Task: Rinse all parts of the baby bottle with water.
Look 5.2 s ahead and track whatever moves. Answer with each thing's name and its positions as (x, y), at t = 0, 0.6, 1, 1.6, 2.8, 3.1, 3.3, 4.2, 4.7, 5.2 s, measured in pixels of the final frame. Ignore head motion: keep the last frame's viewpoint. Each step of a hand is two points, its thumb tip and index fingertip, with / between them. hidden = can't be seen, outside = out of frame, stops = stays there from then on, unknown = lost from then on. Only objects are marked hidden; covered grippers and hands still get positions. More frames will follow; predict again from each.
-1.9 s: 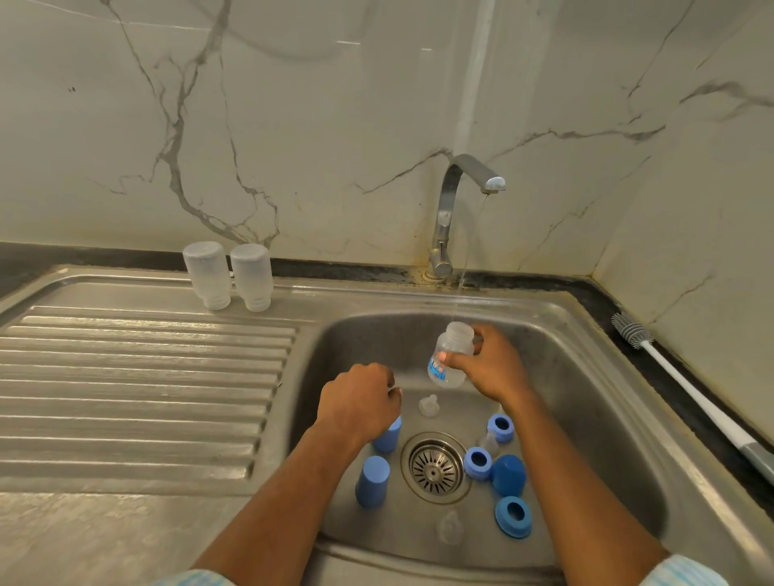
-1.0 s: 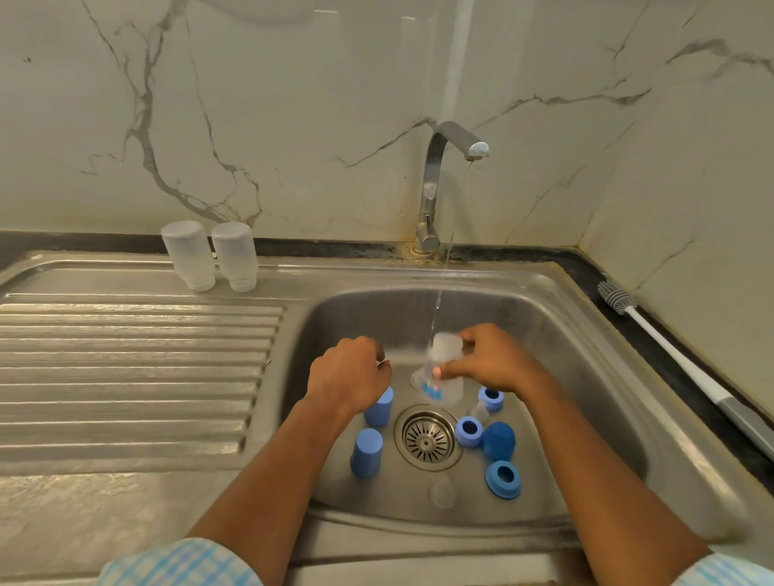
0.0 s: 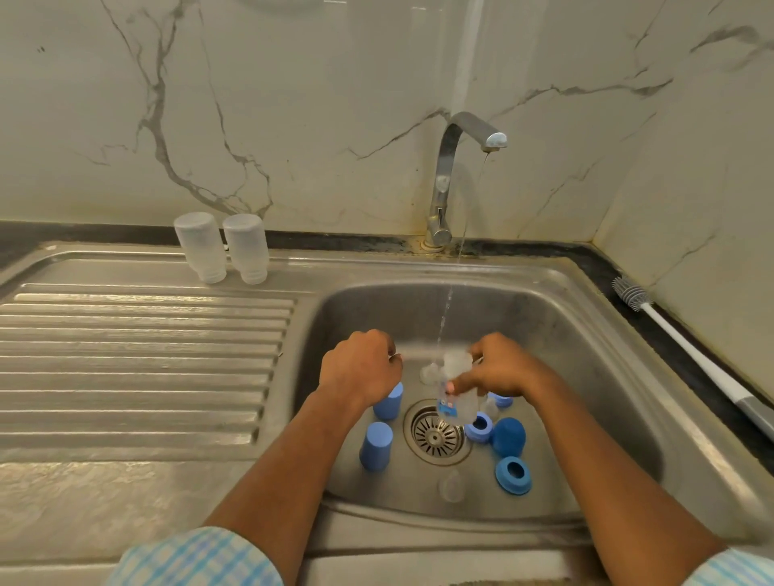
small clear baby bottle with blue print: (457, 388) (448, 348) (441, 342) (447, 310) (462, 286) (464, 286) (463, 285) (450, 303) (450, 286) (450, 280)
left hand: (396, 351)/(389, 349) (435, 395)/(421, 326) (457, 362)/(438, 323) (466, 325)/(452, 303) (467, 301)/(445, 289) (471, 296)/(459, 317) (457, 279)/(472, 316) (459, 304)/(462, 326) (460, 291)/(453, 305) (450, 296)/(429, 285)
right hand: (444, 383)/(461, 369) (454, 329)/(462, 333) (466, 329)/(470, 367) (449, 284)/(459, 310) (444, 276)/(441, 291) (444, 276)/(443, 286) (447, 265)/(446, 273) (451, 268)/(439, 283) (444, 258)/(441, 265) (425, 279)/(428, 286)

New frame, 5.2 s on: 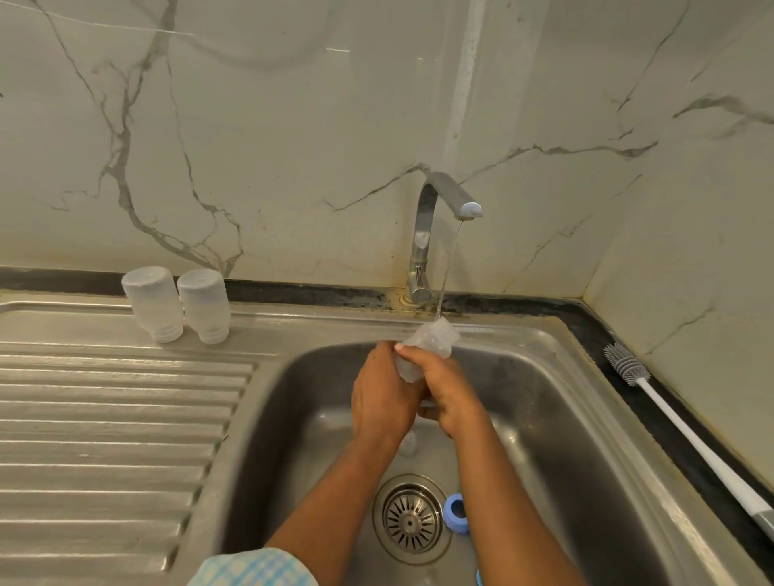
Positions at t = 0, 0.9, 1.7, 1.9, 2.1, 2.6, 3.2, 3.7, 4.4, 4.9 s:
small clear baby bottle with blue print: (427, 347) (414, 404) (439, 410) (447, 418) (458, 405) (448, 441) (460, 428) (456, 408) (479, 348) (456, 454)
left hand: (426, 366)/(404, 352) (418, 409)/(397, 377) (374, 415)/(350, 367) (374, 418)/(361, 379) (375, 420)/(366, 388) (371, 418)/(368, 398) (369, 420)/(366, 403) (369, 421)/(368, 406) (366, 416)/(364, 403) (363, 418)/(363, 408)
right hand: (399, 346)/(403, 351) (433, 405)/(454, 425) (410, 424)/(440, 370) (424, 427)/(449, 381) (435, 417)/(461, 373) (425, 422)/(456, 402) (436, 409)/(466, 387) (432, 399)/(466, 373) (449, 373)/(489, 344) (437, 447)/(459, 421)

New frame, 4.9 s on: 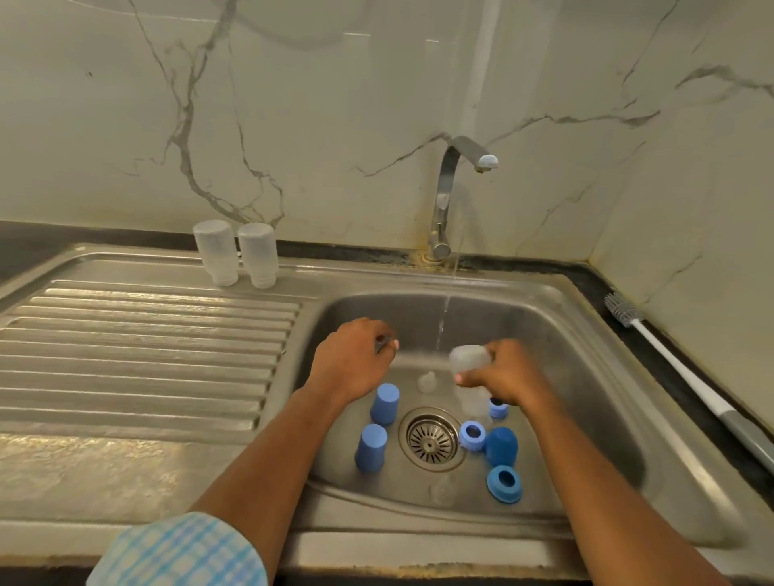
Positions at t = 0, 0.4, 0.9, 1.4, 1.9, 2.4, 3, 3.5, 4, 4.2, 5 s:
small clear baby bottle with blue print: (470, 372) (394, 314) (303, 259) stops
clear silicone bottle nipple: (428, 382) (428, 382) (428, 382) (428, 382) (428, 382) (428, 382) (425, 385) (448, 315) (441, 307) (440, 307) (446, 308)
left hand: (394, 339)/(393, 334) (334, 314)/(331, 317) (312, 307)/(313, 314) (318, 307)/(319, 321) (327, 308)/(325, 323) (374, 344)/(372, 343) (385, 347)/(376, 348) (436, 321)/(431, 320) (431, 305)/(437, 308) (431, 307)/(438, 309) (439, 308)/(449, 312)
right hand: (455, 366)/(473, 348) (380, 325)/(400, 290) (289, 268)/(310, 247) (281, 267)/(306, 242) (312, 266)/(355, 225) (434, 358)/(444, 332) (429, 380)/(422, 372) (459, 319)/(443, 318) (454, 302)/(440, 304) (449, 299)/(436, 301) (446, 307)/(449, 316)

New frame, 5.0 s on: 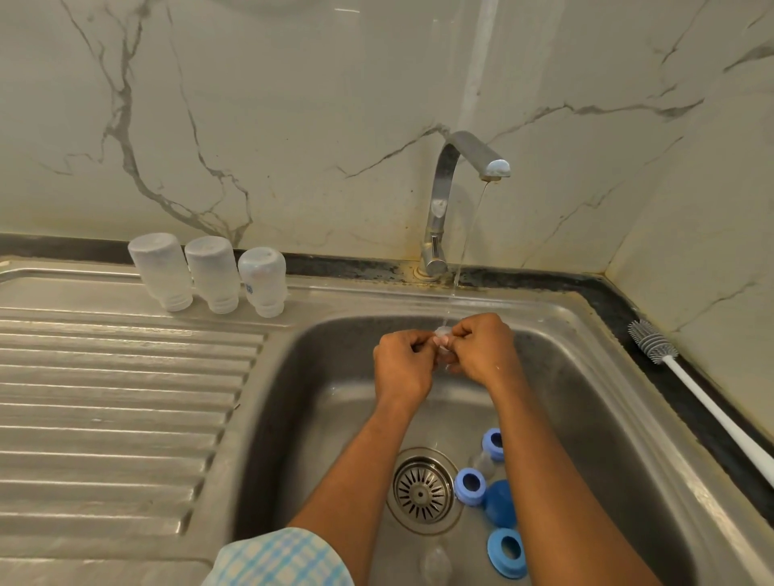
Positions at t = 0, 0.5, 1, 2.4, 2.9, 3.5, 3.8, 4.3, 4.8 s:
left hand: (435, 340)/(446, 346) (438, 343)/(451, 344) (426, 341)/(440, 339) (431, 339)/(430, 336) (438, 347)/(435, 334) (435, 347)/(432, 337) (432, 349)/(439, 337) (428, 341)/(424, 334) (428, 346)/(429, 343)
right hand: (443, 338)/(446, 349) (447, 341)/(448, 343) (449, 336)/(442, 330) (448, 327)/(436, 328) (444, 329)/(431, 321) (441, 334)/(438, 330) (437, 327)/(444, 342) (436, 334)/(431, 334) (447, 336)/(441, 332)

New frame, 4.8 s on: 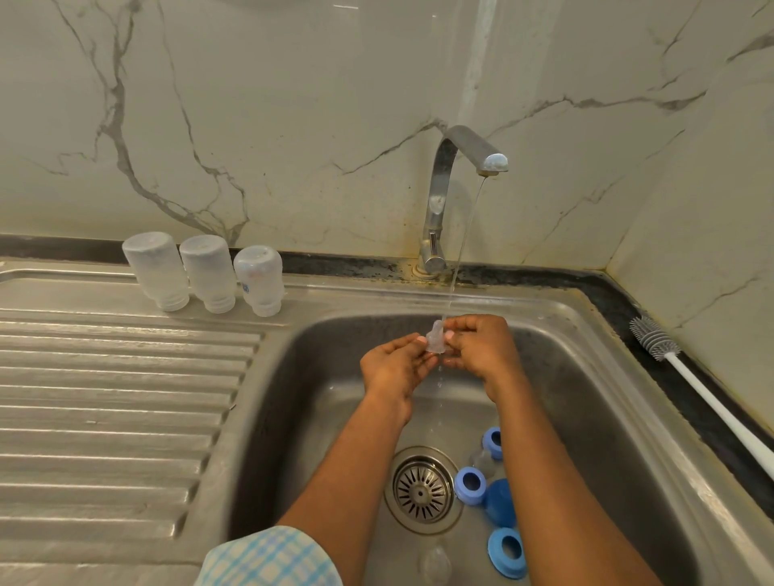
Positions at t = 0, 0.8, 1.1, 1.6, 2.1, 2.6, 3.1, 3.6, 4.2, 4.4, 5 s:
clear silicone bottle nipple: (435, 338) (439, 338) (437, 344) (445, 376) (470, 352) (483, 339) (497, 304) (467, 405) (434, 377) (334, 362) (226, 343)
left hand: (427, 344)/(427, 341) (405, 359)/(406, 379) (395, 414)/(395, 417) (387, 409)/(381, 404) (381, 398)/(375, 395) (385, 400)/(379, 398) (383, 400)/(377, 397) (383, 401)/(376, 401) (312, 400)/(312, 404) (295, 389)/(293, 393) (285, 393)/(286, 395)
right hand: (446, 333)/(440, 330) (448, 330)/(436, 341) (445, 334)/(440, 340) (442, 376)/(444, 351) (472, 346)/(470, 347) (486, 330)/(483, 325) (507, 309)/(501, 297) (466, 375)/(466, 375) (430, 379)/(431, 374) (331, 364)/(335, 355) (214, 344)/(220, 325)

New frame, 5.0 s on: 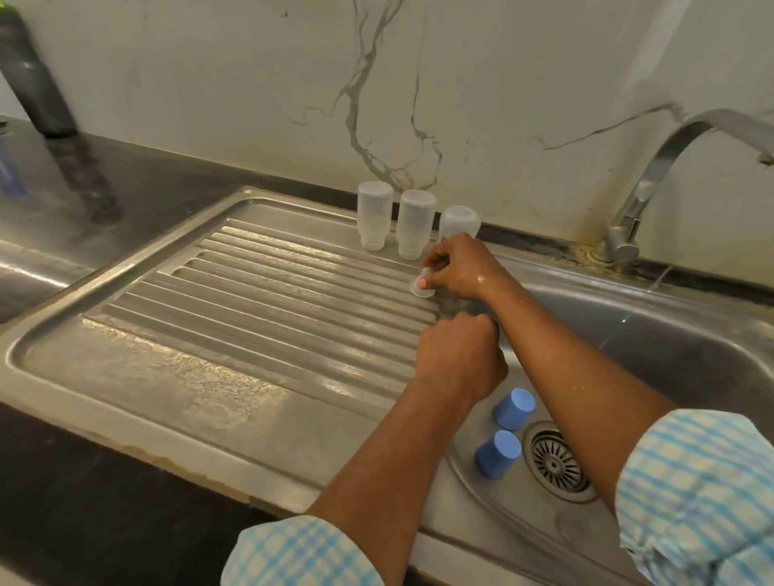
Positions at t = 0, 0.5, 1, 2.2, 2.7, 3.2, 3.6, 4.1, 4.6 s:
clear silicone bottle nipple: (573, 527) (573, 527) (576, 533) (609, 327) (622, 333) (621, 335) (610, 330) (617, 325) (614, 324)
left hand: (488, 335)/(483, 338) (526, 346)/(508, 350) (593, 385)/(577, 395) (608, 333)/(613, 328) (620, 339)/(640, 335) (621, 339)/(636, 340) (605, 332)/(615, 326) (616, 329)/(629, 325) (613, 331)/(617, 322)
right hand: (418, 283)/(421, 269) (605, 370)/(604, 348) (581, 529)/(598, 517) (614, 325)/(605, 324) (629, 331)/(628, 344) (616, 332)/(621, 349) (612, 328)/(598, 319) (617, 320)/(618, 327) (617, 331)/(624, 325)

